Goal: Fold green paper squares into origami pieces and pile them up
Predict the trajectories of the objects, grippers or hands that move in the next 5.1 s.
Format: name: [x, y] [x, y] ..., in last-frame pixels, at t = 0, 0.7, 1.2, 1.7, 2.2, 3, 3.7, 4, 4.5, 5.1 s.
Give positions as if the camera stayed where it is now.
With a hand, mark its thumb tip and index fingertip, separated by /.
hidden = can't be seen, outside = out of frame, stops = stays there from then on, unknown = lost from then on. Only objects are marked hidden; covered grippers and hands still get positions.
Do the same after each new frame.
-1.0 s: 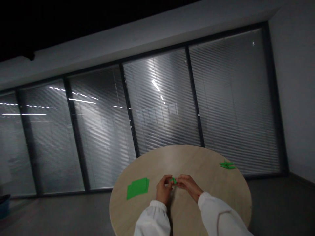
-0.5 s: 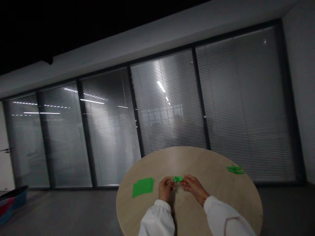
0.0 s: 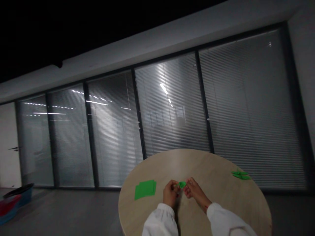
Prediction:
green origami crane: [182, 185] [182, 186] [181, 186] [184, 188] [184, 185] [183, 181] [182, 182] [182, 182] [181, 180] [181, 178]

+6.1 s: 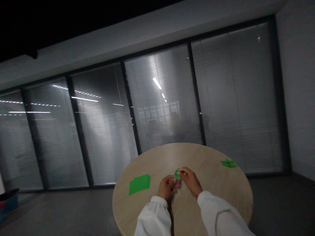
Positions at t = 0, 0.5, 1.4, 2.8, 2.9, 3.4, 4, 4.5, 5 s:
green origami crane: [177, 175] [173, 182] [175, 184] stops
left hand: [178, 178]/[176, 178] [174, 176]/[173, 177] [174, 178]/[174, 180] [175, 178]/[173, 182] [175, 178]/[173, 183] [176, 180]/[174, 184] [174, 178]/[174, 183] [176, 180]/[174, 184] [175, 180]/[176, 182]
right hand: [178, 172]/[176, 171] [174, 177]/[174, 180] [178, 178]/[174, 177] [177, 178]/[175, 180] [177, 178]/[175, 180] [177, 179]/[175, 180] [177, 179]/[175, 180] stops

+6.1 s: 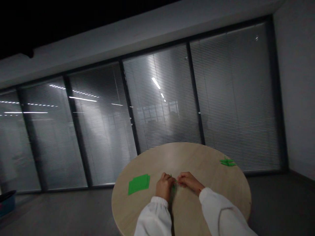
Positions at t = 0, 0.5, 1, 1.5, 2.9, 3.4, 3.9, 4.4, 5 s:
green origami crane: [174, 187] [175, 186] [174, 187] [175, 187] [174, 186] [173, 186] [176, 177] [176, 177] [173, 175]
left hand: [174, 183]/[176, 183] [174, 181]/[176, 182] [176, 182]/[178, 183] [175, 181]/[178, 184] [175, 179]/[175, 183] [174, 178]/[174, 181] [177, 179]/[172, 176] [176, 180]/[171, 176] [171, 176]/[168, 172]
right hand: [178, 181]/[179, 183] [178, 181]/[178, 181] [179, 182]/[179, 184] [180, 182]/[179, 184] [176, 181]/[178, 183] [175, 183]/[176, 183] [177, 177]/[178, 181] [176, 176]/[177, 178] [177, 176]/[175, 176]

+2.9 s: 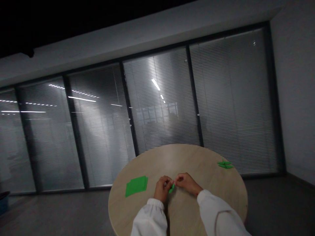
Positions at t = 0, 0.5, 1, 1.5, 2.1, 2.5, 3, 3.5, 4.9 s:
green origami crane: [172, 188] [171, 187] [173, 179] [173, 179] [170, 177] [170, 174] [171, 173] [173, 171] [227, 169]
left hand: [172, 180]/[173, 185] [172, 180]/[171, 183] [174, 181]/[169, 178] [174, 182]/[169, 177] [168, 178]/[165, 174] [166, 178]/[165, 172] [166, 177]/[165, 172] [164, 177]/[163, 173] [161, 178]/[161, 175]
right hand: [174, 183]/[175, 184] [172, 184]/[173, 185] [174, 179]/[176, 182] [173, 177]/[175, 179] [174, 177]/[172, 178] [176, 176]/[173, 176] [177, 173]/[176, 174] [181, 171]/[180, 172] [234, 169]/[240, 172]

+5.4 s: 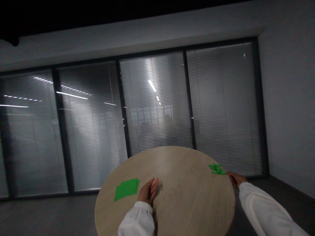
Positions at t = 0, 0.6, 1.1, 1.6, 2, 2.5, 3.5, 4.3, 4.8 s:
left hand: [153, 181]/[153, 179] [153, 181]/[155, 179] [166, 192]/[163, 186] stops

